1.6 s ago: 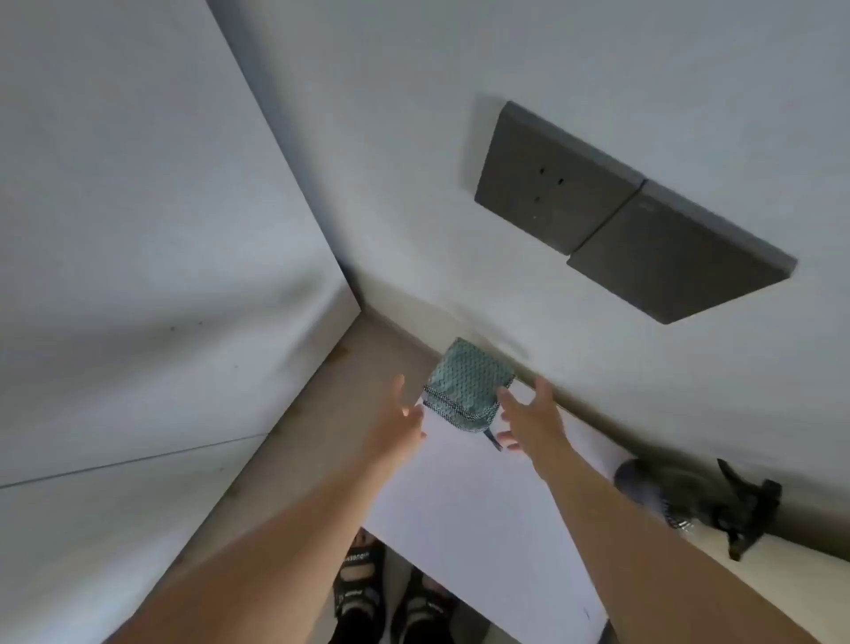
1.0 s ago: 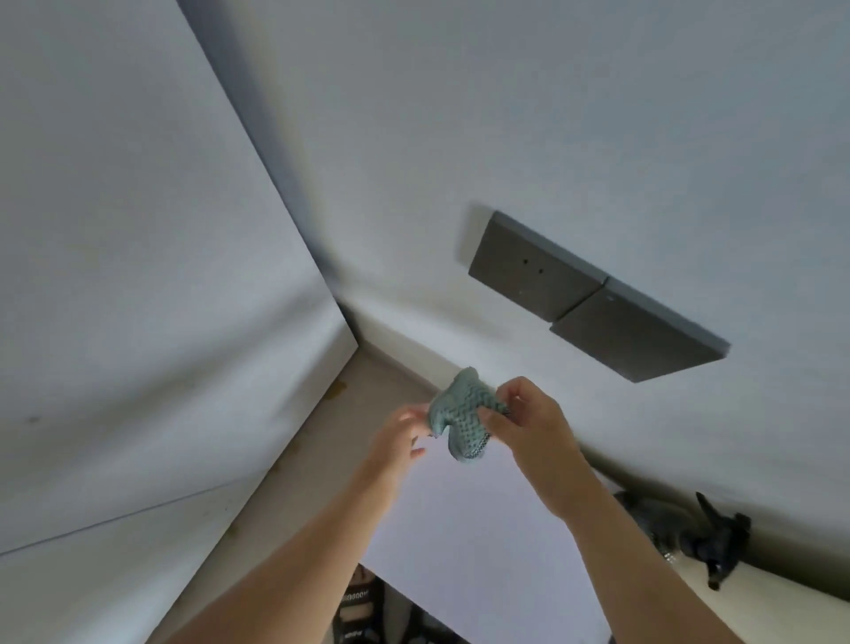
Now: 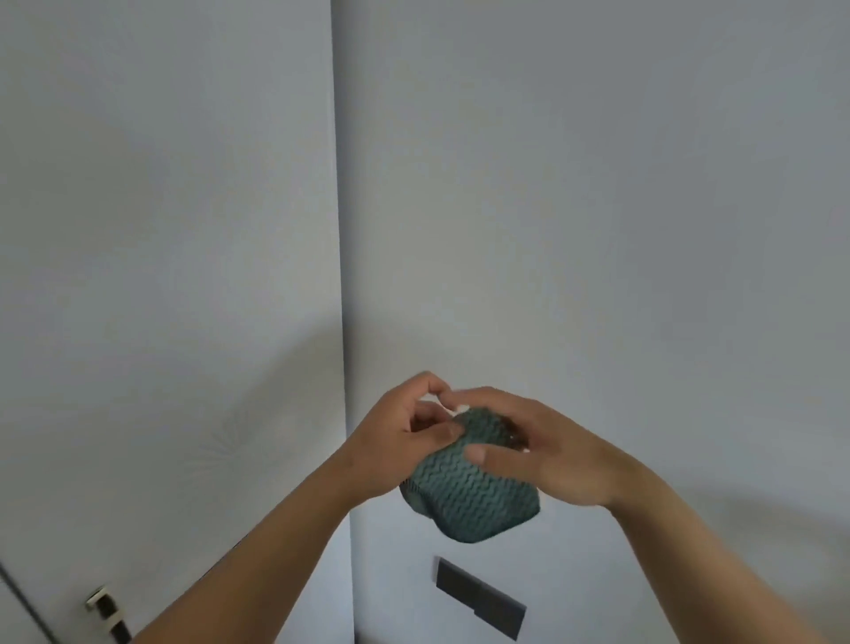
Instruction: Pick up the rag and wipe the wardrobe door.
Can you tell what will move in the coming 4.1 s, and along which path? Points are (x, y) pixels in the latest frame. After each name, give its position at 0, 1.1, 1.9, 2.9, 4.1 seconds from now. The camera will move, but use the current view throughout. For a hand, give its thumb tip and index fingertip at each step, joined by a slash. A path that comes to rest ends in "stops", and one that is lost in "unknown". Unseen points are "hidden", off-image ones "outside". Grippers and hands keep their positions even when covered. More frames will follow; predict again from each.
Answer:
teal textured rag: (471, 483) (480, 479) (484, 492) (436, 569) (437, 557)
left hand: (457, 419)/(452, 413) (444, 442)/(433, 442) (408, 440)/(425, 455) (430, 519)/(438, 526) (438, 580)/(452, 578)
right hand: (468, 446)/(443, 405) (510, 442)/(549, 432) (493, 468)/(527, 451) (488, 512)/(493, 545) (434, 578)/(419, 564)

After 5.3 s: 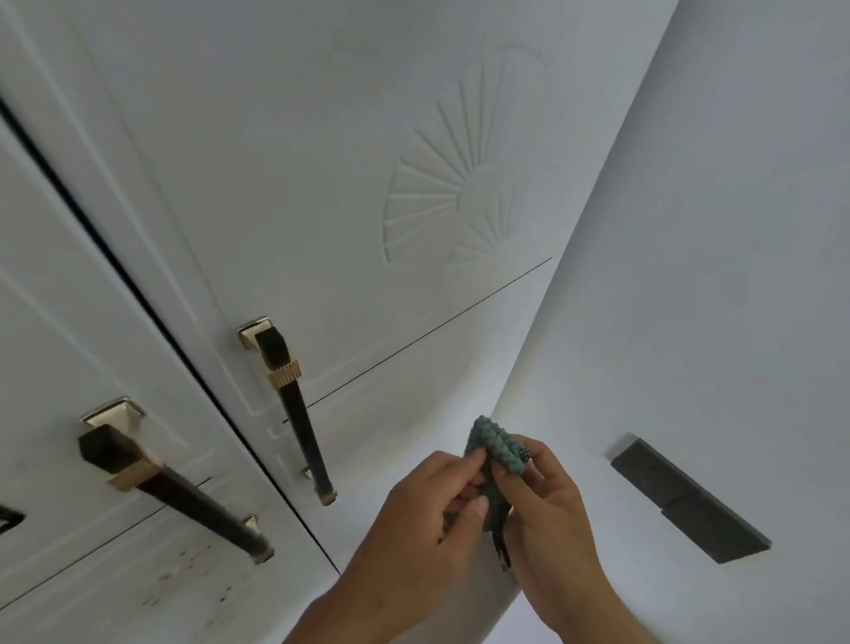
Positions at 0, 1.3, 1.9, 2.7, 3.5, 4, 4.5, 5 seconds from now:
teal textured rag: (494, 465) (506, 493) (544, 288) (486, 337) (435, 375) (418, 377) (371, 390) (332, 473)
left hand: (476, 490)/(492, 440) (272, 525)/(150, 539) (278, 484)/(175, 499) (269, 477)/(165, 494) (270, 477)/(167, 491) (268, 476)/(170, 492) (270, 478)/(170, 497) (263, 479)/(177, 496)
right hand: (496, 467)/(487, 447) (512, 464)/(519, 465) (547, 306)/(554, 279) (498, 353)/(490, 323) (448, 384)/(439, 364) (431, 391)/(419, 371) (392, 395)/(373, 383) (348, 469)/(315, 469)

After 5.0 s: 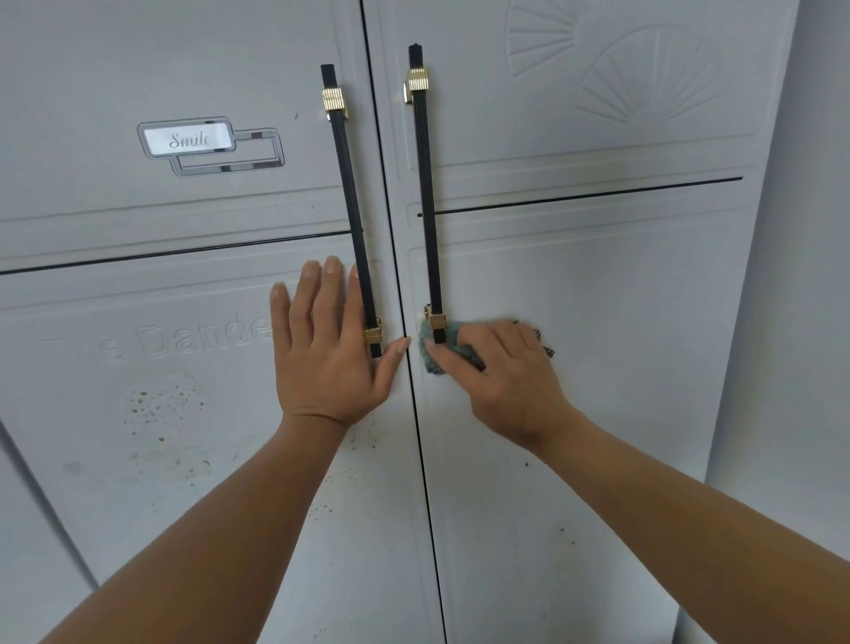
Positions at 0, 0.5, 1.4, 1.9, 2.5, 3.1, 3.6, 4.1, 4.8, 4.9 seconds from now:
teal textured rag: (452, 345) (438, 390) (490, 381) (582, 327) (588, 359) (723, 300) (697, 339) (647, 378) (613, 391) (610, 393)
right hand: (467, 349)/(438, 333) (449, 395)/(420, 384) (514, 378)/(481, 368) (595, 338)/(580, 312) (592, 357)/(583, 349) (729, 296)/(745, 296) (704, 362)/(704, 329) (669, 396)/(657, 366) (628, 413)/(621, 379) (628, 411)/(618, 381)

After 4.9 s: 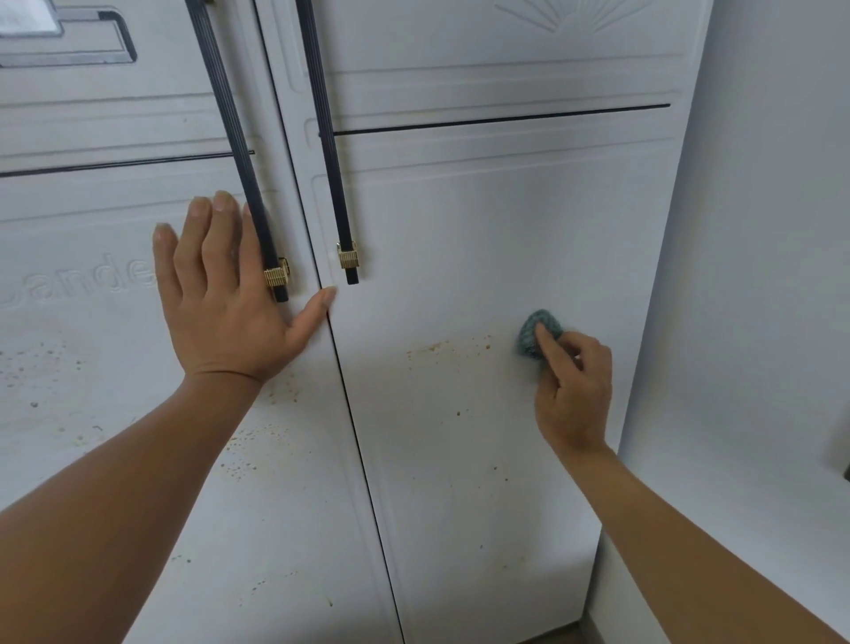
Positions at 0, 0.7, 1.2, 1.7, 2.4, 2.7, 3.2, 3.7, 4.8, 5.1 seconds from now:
teal textured rag: (539, 335) (495, 359) (509, 341) (490, 337) (506, 324) (479, 333) (436, 348) (405, 386) (373, 402) (389, 432)
left hand: (316, 276)/(224, 206) (316, 274)/(223, 204) (316, 274)/(222, 205) (315, 273)/(223, 203) (316, 274)/(224, 204) (316, 274)/(224, 204) (317, 274)/(223, 204) (315, 272)/(223, 204) (315, 275)/(223, 205) (331, 346)/(240, 289)
right hand: (556, 351)/(546, 322) (511, 371)/(498, 345) (519, 360)/(519, 326) (505, 354)/(494, 327) (518, 344)/(519, 310) (494, 350)/(490, 319) (454, 365)/(444, 335) (424, 378)/(396, 372) (383, 395)/(359, 392) (395, 431)/(378, 430)

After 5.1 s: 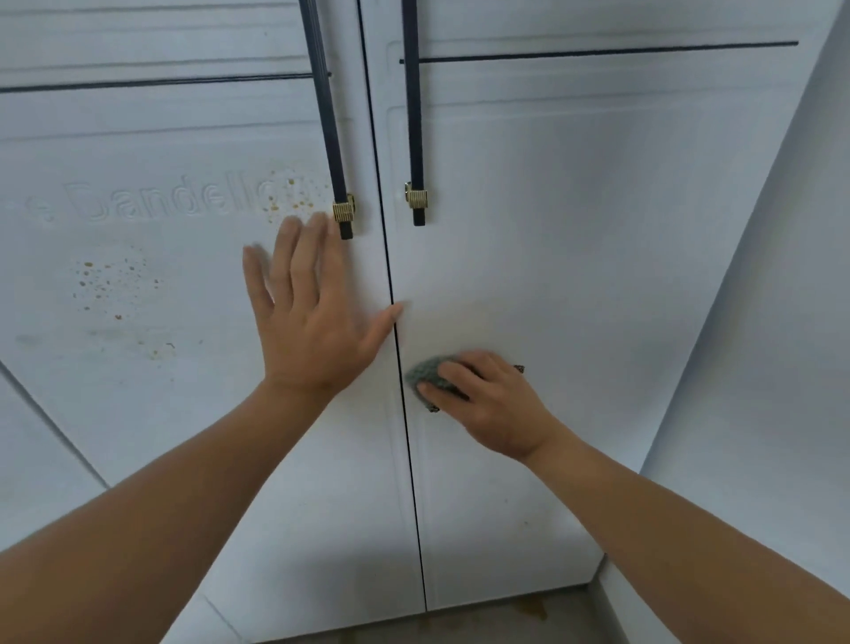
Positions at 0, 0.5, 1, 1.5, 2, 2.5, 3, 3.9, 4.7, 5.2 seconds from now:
teal textured rag: (436, 378) (429, 400) (432, 364) (481, 393) (525, 358) (683, 342) (586, 360) (676, 366) (624, 385) (547, 388)
left hand: (388, 289)/(308, 222) (388, 290)/(320, 232) stops
right hand: (442, 378)/(425, 375) (437, 396)/(422, 393) (436, 365)/(423, 356) (490, 388)/(475, 384) (539, 357)/(517, 349) (684, 366)/(700, 330) (607, 375)/(596, 355) (676, 388)/(682, 361) (619, 404)/(628, 378) (557, 410)/(558, 383)

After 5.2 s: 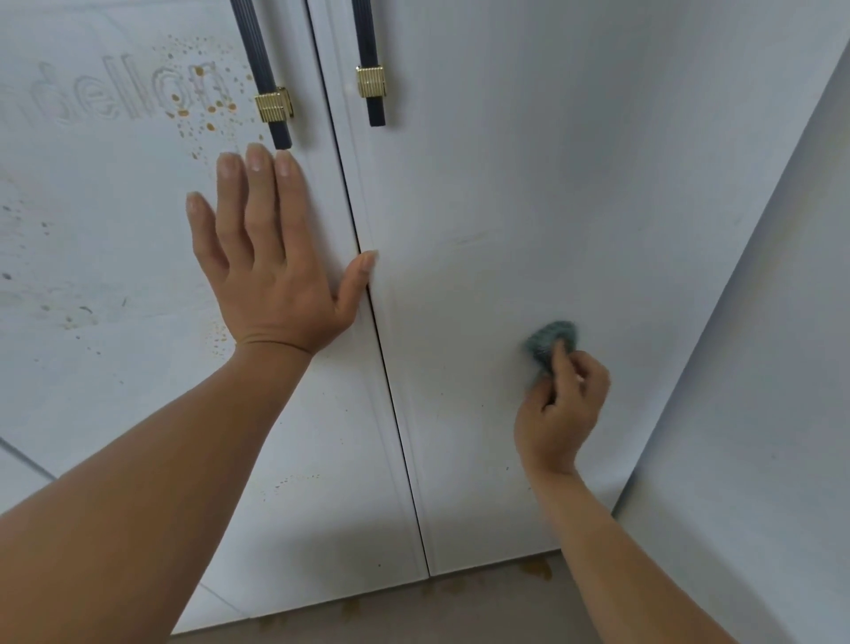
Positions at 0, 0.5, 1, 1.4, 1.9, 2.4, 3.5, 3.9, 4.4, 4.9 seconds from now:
teal textured rag: (551, 345) (453, 397) (424, 350) (421, 387) (478, 404) (596, 363) (618, 396) (598, 397) (519, 397) (452, 433)
right hand: (563, 369)/(564, 339) (476, 388)/(452, 382) (447, 351)/(424, 340) (427, 390)/(414, 382) (486, 404)/(472, 399) (607, 366)/(591, 359) (616, 419)/(623, 386) (594, 420)/(606, 389) (522, 414)/(523, 392) (468, 435)/(449, 422)

